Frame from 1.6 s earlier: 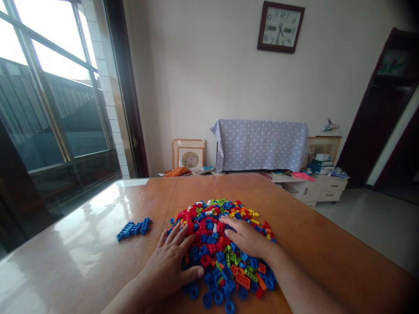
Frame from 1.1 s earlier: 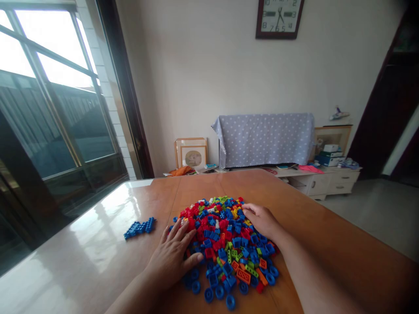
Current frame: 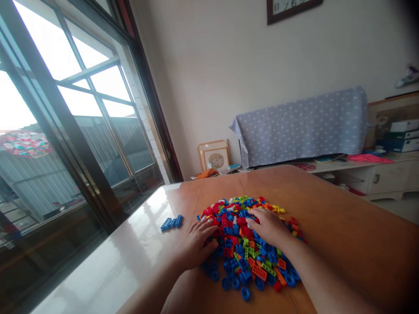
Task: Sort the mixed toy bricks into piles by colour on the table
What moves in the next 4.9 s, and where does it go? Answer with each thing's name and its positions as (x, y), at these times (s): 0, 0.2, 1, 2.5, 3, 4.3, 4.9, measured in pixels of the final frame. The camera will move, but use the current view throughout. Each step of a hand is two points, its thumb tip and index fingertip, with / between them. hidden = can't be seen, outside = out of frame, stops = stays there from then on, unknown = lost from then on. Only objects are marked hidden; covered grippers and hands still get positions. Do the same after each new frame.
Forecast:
blue toy brick: hidden hidden (219, 220) hidden hidden (170, 228) (170, 228)
left hand: (217, 245)/(220, 228) (222, 238)/(227, 224) (218, 224)/(221, 218) (166, 231)/(170, 229) (178, 234)/(184, 229) (199, 231)/(204, 226) (209, 235)/(211, 223)

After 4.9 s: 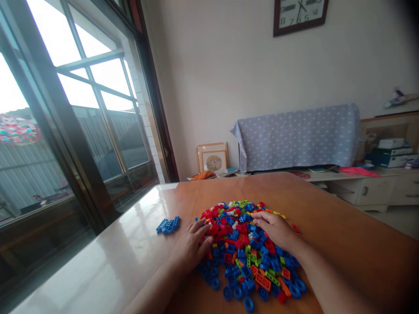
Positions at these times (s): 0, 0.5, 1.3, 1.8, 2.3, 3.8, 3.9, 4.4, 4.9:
blue toy brick: hidden hidden hidden hidden (242, 212) (232, 237) (230, 238) (168, 225) hidden
left hand: (211, 239)/(213, 226) (219, 232)/(220, 223) (238, 219)/(242, 218) (250, 217)/(257, 208) (250, 217)/(247, 211) (231, 235)/(227, 229) (232, 237)/(227, 230) (165, 216)/(164, 216) (155, 224)/(156, 221)
right hand: (257, 221)/(250, 217) (267, 213)/(263, 216) (268, 212)/(264, 215) (267, 213)/(261, 211) (254, 221)/(252, 218) (235, 242)/(229, 234) (234, 244)/(228, 235) (243, 230)/(240, 226) (255, 223)/(253, 218)

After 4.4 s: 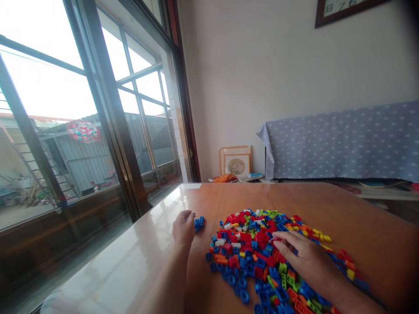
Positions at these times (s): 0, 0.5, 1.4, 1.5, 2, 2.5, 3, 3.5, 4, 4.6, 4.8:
left hand: (193, 214)/(192, 213) (184, 220)/(184, 217) (242, 260)/(239, 238) (241, 262)/(239, 240) (233, 246)/(233, 245) (244, 256)/(242, 238) (250, 276)/(245, 241) (245, 260)/(242, 239) (238, 245)/(243, 235) (244, 241)/(248, 241) (253, 248)/(257, 249)
right hand: (278, 244)/(273, 238) (292, 238)/(289, 232) (258, 242)/(259, 227) (250, 242)/(250, 229) (278, 244)/(275, 235) (298, 292)/(294, 258) (267, 251)/(268, 237) (260, 240)/(253, 230) (286, 232)/(281, 227) (295, 235)/(293, 237) (288, 246)/(292, 248)

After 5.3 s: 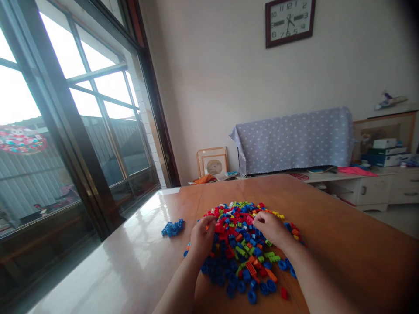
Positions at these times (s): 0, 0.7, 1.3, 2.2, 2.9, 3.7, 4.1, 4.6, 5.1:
red toy brick: hidden hidden hidden (223, 226) (222, 226) (219, 230) (218, 231) (218, 230) (204, 218)
left hand: (215, 222)/(217, 220) (216, 230)/(218, 223) (218, 237)/(221, 225) (222, 226)/(224, 219) (227, 233)/(225, 218) (229, 240)/(225, 218) (228, 241)/(226, 220) (226, 240)/(226, 223) (210, 223)/(207, 215)
right hand: (255, 222)/(257, 227) (254, 217)/(252, 212) (250, 219)/(247, 214) (233, 227)/(230, 221) (233, 230)/(230, 221) (231, 232)/(231, 227) (230, 233)/(230, 228) (229, 234)/(228, 231) (241, 222)/(239, 224)

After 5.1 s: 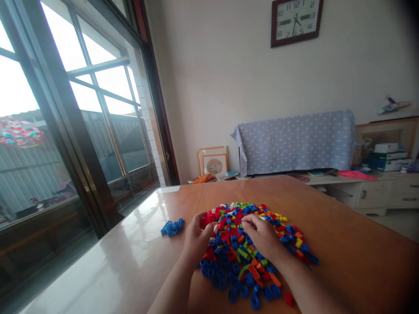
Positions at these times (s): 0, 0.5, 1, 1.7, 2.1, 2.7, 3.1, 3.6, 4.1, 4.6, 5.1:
red toy brick: (208, 219) (203, 220) (204, 222) (194, 199) (198, 202) (201, 206) stops
left hand: (212, 223)/(209, 215) (208, 227)/(205, 214) (207, 232)/(202, 216) (201, 200)/(196, 197) unknown
right hand: (244, 224)/(242, 225) (246, 223)/(244, 224) (246, 226)/(246, 226) (246, 220)/(245, 225) (248, 215)/(247, 221) (253, 213)/(251, 217) (255, 212)/(253, 213) (257, 210)/(255, 212) (262, 205)/(259, 209) (269, 202)/(266, 205) (279, 201)/(276, 204)

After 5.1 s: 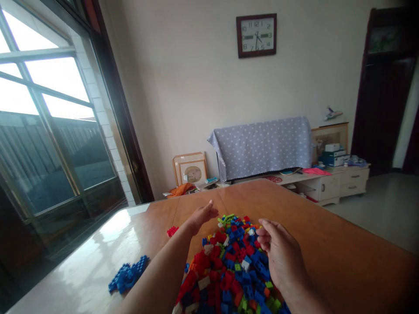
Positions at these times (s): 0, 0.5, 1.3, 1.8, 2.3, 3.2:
left hand: (212, 202)/(219, 214) (242, 208)/(243, 216) (260, 234)/(260, 240) (251, 213)/(255, 220) unknown
right hand: (264, 222)/(261, 225) (265, 222)/(261, 228) (271, 220)/(270, 222) (273, 219)/(271, 221) (273, 218)/(271, 222) (269, 219)/(268, 223)

